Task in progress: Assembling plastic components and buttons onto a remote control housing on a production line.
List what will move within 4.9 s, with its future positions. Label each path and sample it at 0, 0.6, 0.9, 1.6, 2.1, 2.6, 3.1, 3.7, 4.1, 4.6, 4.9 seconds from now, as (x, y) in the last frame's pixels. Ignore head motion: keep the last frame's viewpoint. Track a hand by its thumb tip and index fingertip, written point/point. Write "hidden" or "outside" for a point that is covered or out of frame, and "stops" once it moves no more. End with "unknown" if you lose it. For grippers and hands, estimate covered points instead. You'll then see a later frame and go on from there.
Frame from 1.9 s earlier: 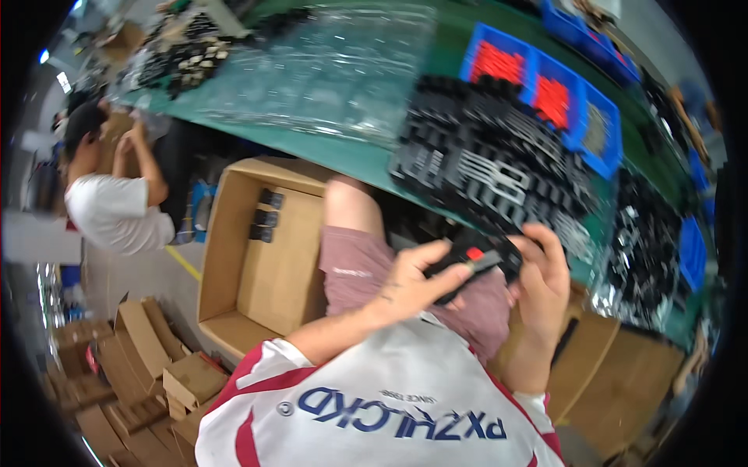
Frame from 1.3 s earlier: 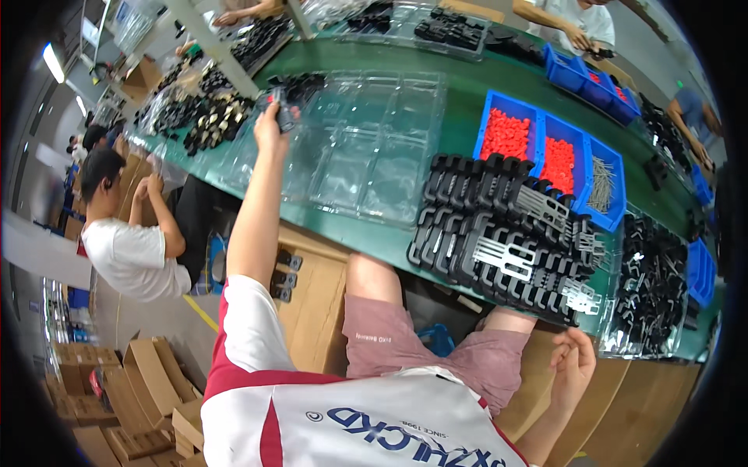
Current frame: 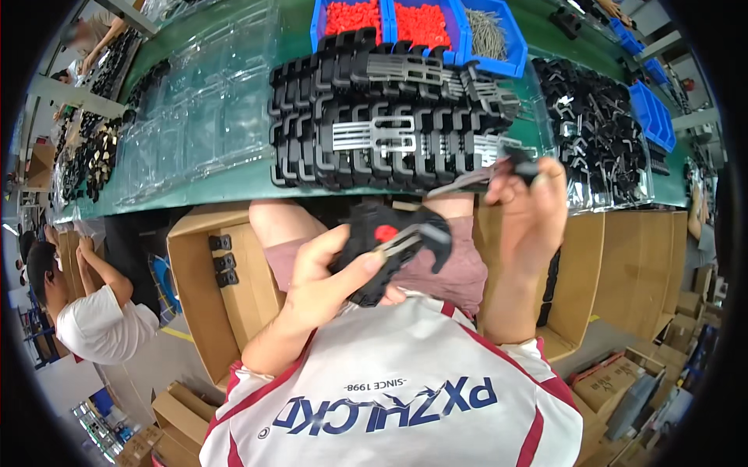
black plastic housing base: (372, 257) (405, 275) (406, 276) (320, 252) (306, 232) (322, 212) (329, 211) (363, 233) (350, 239) (311, 247) (321, 243)
black corner clamp with metal arm: (423, 233) (457, 264) (456, 266) (334, 201) (298, 169) (314, 135) (331, 131) (391, 168) (378, 170) (317, 177) (330, 172)
black corner clamp with metal arm: (503, 170) (428, 226) (426, 230) (283, 209) (261, 188) (268, 155) (276, 155) (318, 183) (306, 187) (258, 202) (271, 196)
wide black clamp with slotted metal plate: (362, 135) (362, 135) (362, 135) (347, 137) (403, 141) (349, 234) (348, 238) (375, 272) (364, 280) (332, 285) (341, 283)
left hand: (364, 256)/(377, 235) (402, 282)/(412, 265) (410, 282)/(413, 269) (309, 238)/(315, 248) (289, 211)/(293, 241) (298, 188)/(311, 213) (318, 234)/(322, 209) (359, 269)/(346, 199) (347, 260)/(265, 177) (308, 281)/(239, 206) (312, 279)/(247, 200)
right hand: (517, 183)/(529, 161) (445, 226)/(455, 213) (439, 230)/(443, 205) (340, 170)/(342, 146) (391, 216)/(399, 177) (379, 281)/(380, 276) (384, 280)/(385, 267) (374, 245)/(374, 176) (368, 263)/(351, 189) (416, 28)/(410, 26) (418, 13)/(418, 9)

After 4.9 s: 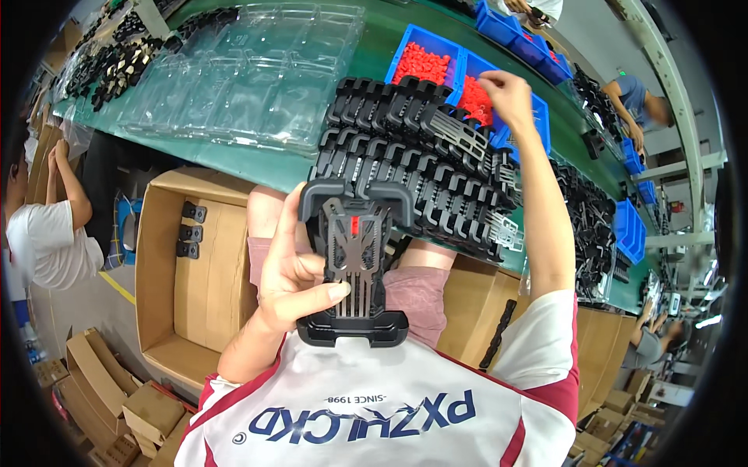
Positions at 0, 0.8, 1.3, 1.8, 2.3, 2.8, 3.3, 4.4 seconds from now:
black plastic housing base: (355, 257) (384, 252) (388, 262) (388, 264) (387, 265) (382, 267) (377, 268) (375, 276)
black corner clamp with metal arm: (388, 198) (426, 195) (423, 200) hidden hidden hidden hidden (420, 207)
black corner clamp with metal arm: (324, 196) (366, 187) (372, 192) (378, 195) (376, 198) (369, 203) (360, 202) (349, 204)
wide black clamp with slotted metal plate: (354, 298) (379, 294) (385, 307) (383, 309) (382, 311) (377, 311) (374, 315) (374, 320)
small red gear: hidden (427, 243) (382, 262) (378, 269) (375, 269) (370, 270) (370, 274) (362, 281)
left hand: (336, 286)/(292, 188) (366, 287)/(335, 183) (369, 298)/(341, 192) (371, 294)/(334, 193) (372, 291)/(330, 193) (368, 289)/(324, 192) (361, 287)/(311, 193) (358, 308)/(295, 213)
right hand: (483, 89)/(483, 85) (414, 263)/(421, 238) (385, 267)/(381, 260) (382, 277)/(384, 264) (380, 273)/(384, 257) (372, 276)/(379, 254) (370, 275)/(376, 261) (468, 242)/(466, 168)

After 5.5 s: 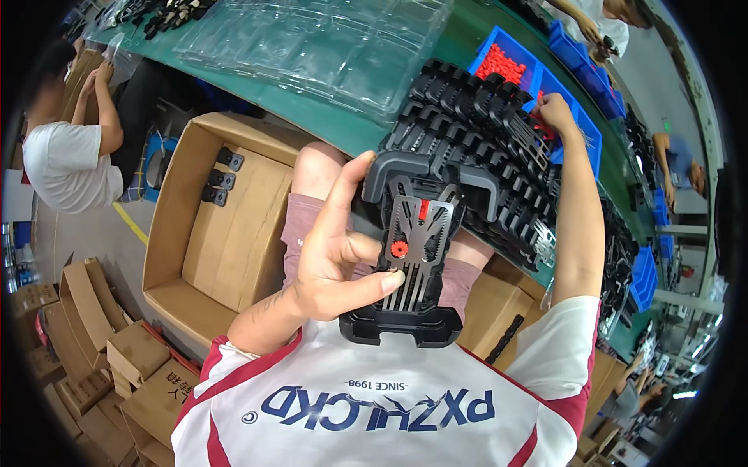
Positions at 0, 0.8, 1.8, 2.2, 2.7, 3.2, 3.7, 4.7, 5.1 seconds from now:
black plastic housing base: (416, 245) (432, 236) (434, 247) (442, 264) (422, 239) (423, 247) (420, 238) (435, 208) (439, 208)
black corner clamp with metal arm: (471, 182) (486, 175) (487, 190) (500, 217) (468, 184) (468, 193) (461, 183) (479, 152) (482, 154)
black corner clamp with metal arm: (392, 169) (415, 160) (419, 170) (428, 219) (397, 169) (398, 175) (394, 167) (420, 141) (427, 144)
wide black clamp with slotted metal plate: (406, 292) (421, 280) (426, 289) (440, 293) (420, 280) (421, 288) (417, 282) (431, 256) (429, 258)
small red gear: (400, 249) (416, 237) (419, 247) (430, 265) (408, 241) (409, 247) (406, 240) (424, 210) (428, 210)
small red gear: hidden (539, 236) (447, 253) (455, 262) (436, 243) (436, 251) (433, 244) (448, 209) (450, 208)
thin metal spring: hidden hidden hidden hidden hidden hidden (600, 146) (445, 239) (438, 238)
left hand: (388, 274)/(351, 156) (404, 258)/(378, 149) (409, 274)/(384, 161) (412, 279)/(413, 180) (402, 264)/(367, 156) (404, 266)/(365, 161) (400, 265)/(360, 159) (414, 235)/(380, 138) (416, 236)/(388, 141)
right hand: (536, 110)/(532, 108) (528, 244)/(543, 221) (440, 269)/(454, 247) (443, 263)/(463, 258) (572, 163)/(570, 154) (574, 148)/(579, 147) (596, 147)/(592, 145) (442, 252)/(461, 221) (437, 254)/(445, 239)

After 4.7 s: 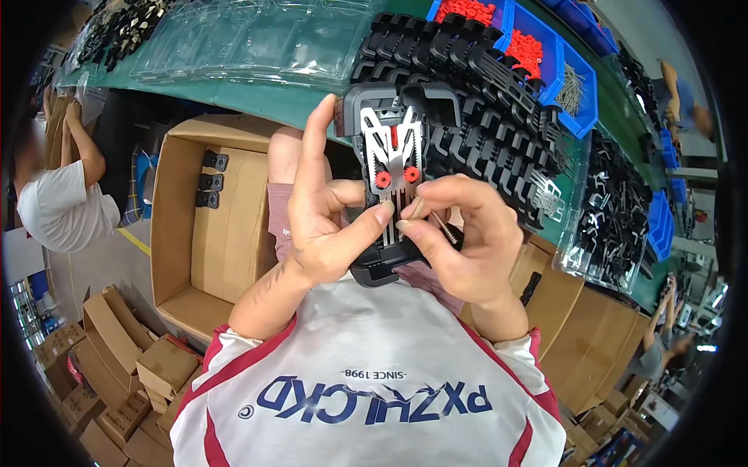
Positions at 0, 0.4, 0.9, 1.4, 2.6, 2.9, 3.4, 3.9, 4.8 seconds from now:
black plastic housing base: (396, 175) (398, 174) (400, 176) (397, 179) (402, 187) (432, 200) (474, 202) (508, 234) (472, 196)
black corner clamp with metal arm: (438, 100) (441, 101) (442, 103) (436, 102) (431, 119) (468, 147) (516, 147) (537, 183) (483, 124)
black corner clamp with metal arm: (363, 102) (370, 104) (374, 106) (364, 100) (374, 118) (429, 126) (500, 142) (510, 171) (432, 142)
wide black clamp with slotted metal plate: (399, 231) (395, 234) (394, 236) (399, 229) (404, 229) (426, 242) (456, 246) (503, 266) (483, 230)
small red gear: (382, 179) (386, 179) (388, 180) (382, 182) (388, 186) (424, 199) (471, 201) (502, 233) (462, 200)
small red gear: (411, 174) (412, 172) (414, 173) (412, 180) (416, 186) (440, 203) (478, 203) (514, 235) (482, 189)
thin metal spring: (410, 210) (403, 209) (395, 215) (396, 222) (401, 221) (423, 236) (457, 239) (501, 261) (478, 227)
thin metal spring: (444, 228) (441, 231) (438, 232) (463, 224) (412, 220) (431, 237) (461, 238) (507, 261) (486, 221)
black plastic cover plate: hidden hidden hidden hidden hidden (467, 345) (467, 345) (453, 341) (538, 267)
left hand: (377, 210)/(318, 109) (379, 211)/(323, 110) (381, 209)/(326, 112) (375, 210)/(323, 111) (390, 209)/(347, 114) (422, 222)/(409, 126) (468, 228)/(475, 153) (497, 253)/(504, 197) (466, 227)/(472, 197)
right hand: (412, 225)/(423, 186) (407, 228)/(409, 210) (411, 232)/(407, 210) (453, 230)/(465, 209) (455, 240)/(467, 212) (514, 265)/(528, 256) (504, 311)/(500, 305) (458, 332)/(464, 327) (525, 283)/(520, 257)

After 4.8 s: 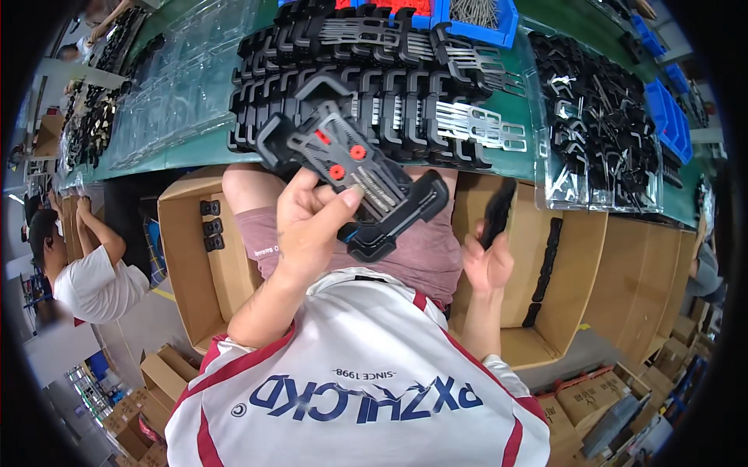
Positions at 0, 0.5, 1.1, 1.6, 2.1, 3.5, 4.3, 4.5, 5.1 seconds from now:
black plastic housing base: (347, 163) (290, 157) (260, 193) (283, 214) (275, 232) (248, 202) (235, 204) (222, 200) (176, 180)
black corner clamp with metal arm: (321, 89) (260, 89) (290, 143) (342, 184) (346, 199) (341, 222) hidden hidden hidden
black corner clamp with metal arm: (272, 134) (226, 149) (265, 229) (307, 275) (311, 281) (273, 219) (234, 173) (217, 166) (149, 179)
wide black clamp with slotted metal plate: (379, 194) (335, 178) (323, 169) hidden hidden hidden (262, 281) (254, 271) (233, 225)
small red gear: (337, 172) (291, 166) hidden hidden hidden hidden hidden hidden hidden
small red gear: (358, 152) (306, 142) hidden hidden hidden hidden hidden hidden hidden
thin metal spring: (370, 193) (328, 178) hidden hidden hidden hidden hidden hidden hidden
thin metal spring: (379, 183) (334, 169) hidden hidden hidden hidden hidden hidden hidden
black plastic cover plate: (497, 215) (514, 189) (306, 201) (326, 231) (274, 230) (229, 214) hidden hidden hidden
left hand: (352, 198)/(349, 165) (306, 181)/(298, 156) (293, 189)/(275, 169) (314, 230)/(291, 176) (320, 231)/(288, 180) (312, 216)/(294, 183) (291, 226)/(253, 131) (270, 211)/(237, 125) (209, 171)/(172, 123)
right hand: (507, 237)/(491, 208) (534, 210)/(511, 171) (330, 222)/(388, 142) (341, 221)/(364, 141) (319, 217)/(301, 181) (283, 235)/(308, 186) (269, 178)/(280, 108) (265, 192)/(279, 119) (246, 273)/(266, 148)

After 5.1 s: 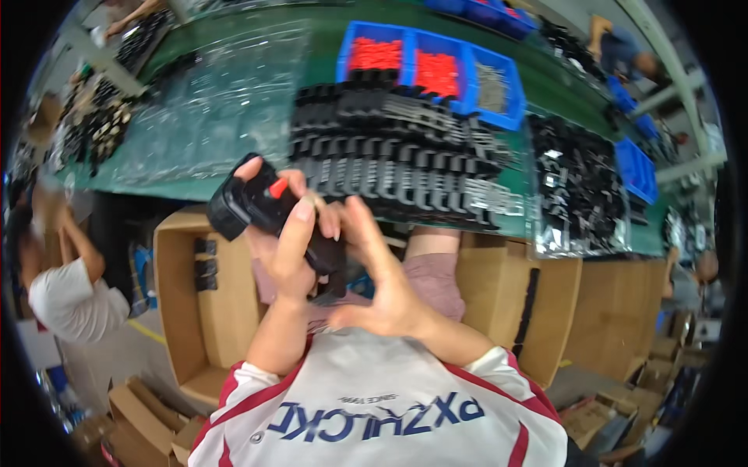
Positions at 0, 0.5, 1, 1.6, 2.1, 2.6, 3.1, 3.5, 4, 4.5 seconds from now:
black plastic housing base: (286, 219) (551, 87) hidden hidden hidden hidden hidden (557, 91) stops
black plastic housing base: (207, 281) (207, 281) (207, 281) (207, 281) (203, 284) (235, 289) (244, 262) (389, 248) (451, 254) (441, 256)
red plastic button: hidden hidden hidden hidden hidden hidden (297, 255) (387, 249) (435, 244) (429, 243)
left hand: (311, 217)/(262, 159) (306, 263)/(300, 217) (253, 285)/(239, 285) (258, 334)/(257, 336) (221, 289)/(213, 284) (244, 293)/(243, 290) (257, 276)/(267, 239) (369, 275)/(371, 231) (424, 278)/(427, 237) (414, 274)/(421, 242)
right hand: (325, 313)/(353, 205) (554, 78)/(552, 74) (410, 37)/(402, 29) (409, 40)/(403, 35) (500, 42)/(499, 39) (569, 121)/(558, 113) (307, 265)/(303, 251) (383, 262)/(390, 248) (439, 250)/(450, 228) (568, 229)/(574, 221)

